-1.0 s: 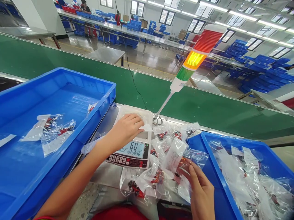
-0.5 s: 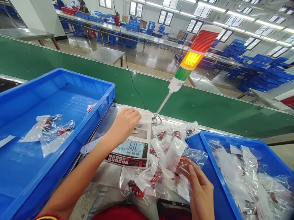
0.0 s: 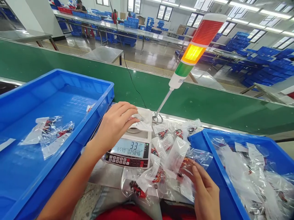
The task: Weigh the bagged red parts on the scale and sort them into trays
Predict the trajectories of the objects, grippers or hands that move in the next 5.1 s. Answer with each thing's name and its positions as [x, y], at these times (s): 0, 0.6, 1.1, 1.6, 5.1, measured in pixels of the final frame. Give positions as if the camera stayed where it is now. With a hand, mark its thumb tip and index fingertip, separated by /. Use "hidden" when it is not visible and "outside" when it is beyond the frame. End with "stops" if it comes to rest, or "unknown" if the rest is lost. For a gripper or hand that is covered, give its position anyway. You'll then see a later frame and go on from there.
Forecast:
clear bag of red parts: [140, 121] [141, 122] [143, 120] [143, 121] [101, 153]
clear bag of red parts: [186, 159] [199, 168] [219, 180] [193, 174] hidden
bunch of clear bags of red parts: [161, 149] [161, 149] [161, 149] [161, 149] [177, 174]
left hand: [139, 120]/[139, 115] [136, 129]/[138, 126] [138, 131]/[141, 125] [138, 125]/[140, 124] [152, 177]/[156, 176]
right hand: [191, 165]/[187, 161] [202, 173]/[193, 174] [185, 168]/[177, 164] [184, 159]/[176, 161] [190, 167]/[181, 166]

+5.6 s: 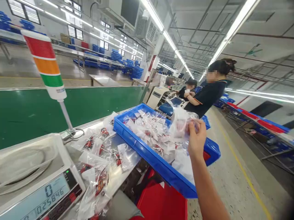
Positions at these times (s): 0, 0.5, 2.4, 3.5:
bunch of clear bags of red parts: [182, 124] [171, 147] hidden hidden
clear bag of red parts: [120, 157] [120, 157] [120, 157] [114, 146]
right hand: [188, 122]/[189, 120] [159, 142]/[158, 139] [132, 120]/[135, 115] [116, 151]/[116, 145]

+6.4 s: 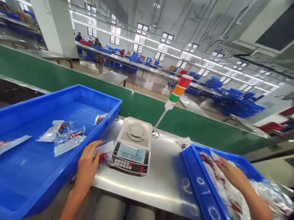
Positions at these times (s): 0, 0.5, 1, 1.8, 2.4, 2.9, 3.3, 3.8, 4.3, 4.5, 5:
clear bag of red parts: [105, 153] [105, 153] [101, 148] [140, 131] [140, 131] [142, 132] [107, 101] [70, 131] stops
clear bag of red parts: hidden hidden [108, 148] [108, 148] [108, 148] [108, 148] [108, 148] [108, 148] [103, 147] [95, 150] [149, 161]
clear bag of red parts: [208, 153] [204, 147] [166, 162] [168, 166] [156, 186] [172, 171] [170, 137] [139, 132] stops
left hand: [100, 148]/[102, 142] [104, 167]/[103, 148] [101, 148]/[99, 139] [137, 132]/[140, 121] [155, 194]/[154, 190] [142, 142]/[148, 132] [101, 98]/[102, 95] [96, 151]/[101, 142] [99, 154]/[101, 143] [96, 153]/[98, 153] [136, 155]/[137, 148]

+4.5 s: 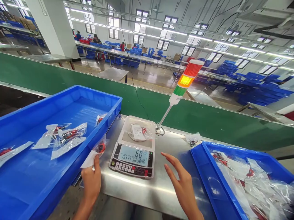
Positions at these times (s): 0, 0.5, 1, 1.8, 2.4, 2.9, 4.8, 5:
clear bag of red parts: [96, 153] [153, 165] [162, 128] [139, 132] [139, 132] [139, 109] [67, 115] [67, 115]
clear bag of red parts: [141, 132] [141, 132] [124, 112] [103, 141] [104, 140] [102, 150] [104, 153] [104, 153]
clear bag of red parts: hidden hidden hidden hidden hidden hidden [174, 156] [144, 176]
left hand: [97, 156]/[100, 155] [137, 160]/[138, 151] [112, 111]/[115, 110] [95, 144]/[96, 142] [95, 144]/[96, 140] [99, 154]/[103, 149] [124, 161]/[126, 145] [133, 157]/[137, 162]
right hand: [166, 164]/[162, 156] [162, 171]/[159, 167] [166, 132]/[165, 128] [183, 162]/[179, 159] [158, 153]/[157, 145] [143, 108]/[138, 109] [196, 150]/[188, 151] [163, 157]/[158, 160]

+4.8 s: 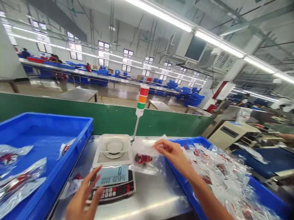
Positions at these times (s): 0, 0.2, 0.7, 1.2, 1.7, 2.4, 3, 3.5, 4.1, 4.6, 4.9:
clear bag of red parts: [75, 183] [75, 183] [75, 183] [75, 183] [75, 183] [75, 183] [90, 189] [119, 206] [127, 198] [159, 164] [140, 135]
clear bag of red parts: [145, 158] [124, 189] [122, 206] [119, 166] [115, 142] [115, 142] [115, 142] [115, 142] [115, 142] [116, 142] [100, 125]
left hand: [102, 181]/[103, 165] [110, 172]/[116, 179] [99, 198]/[104, 199] [102, 159]/[103, 165] [101, 134]/[101, 133] [79, 197]/[87, 177] [86, 195]/[85, 192] [101, 203]/[103, 219] [108, 187]/[114, 192] [120, 127]/[121, 129] [90, 121]/[92, 122]
right hand: [156, 147]/[153, 150] [135, 161]/[133, 167] [131, 201]/[130, 200] [136, 159]/[137, 164] [128, 135]/[130, 134] [147, 168]/[146, 170] [125, 186]/[119, 183] [136, 202]/[133, 206] [145, 187]/[139, 191] [174, 165]/[171, 165] [151, 134]/[147, 135]

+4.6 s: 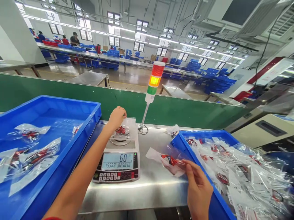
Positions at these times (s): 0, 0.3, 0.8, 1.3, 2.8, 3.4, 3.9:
clear bag of red parts: [168, 160] [146, 126] [121, 128] [119, 128] stops
clear bag of red parts: [122, 129] [102, 112] [73, 182] [86, 207] [147, 187] stops
clear bag of red parts: hidden hidden hidden hidden [218, 154] [141, 168] [154, 158]
left hand: [126, 114]/[126, 117] [88, 107]/[91, 108] [65, 169]/[69, 171] [80, 183]/[83, 190] [143, 174]/[142, 166] [131, 165]/[133, 163] [110, 128]/[113, 129]
right hand: [186, 163]/[181, 161] [160, 126]/[156, 126] [136, 121]/[136, 120] [162, 148]/[160, 147] [227, 143]/[219, 142] [153, 159]/[151, 166] [165, 158]/[163, 155]

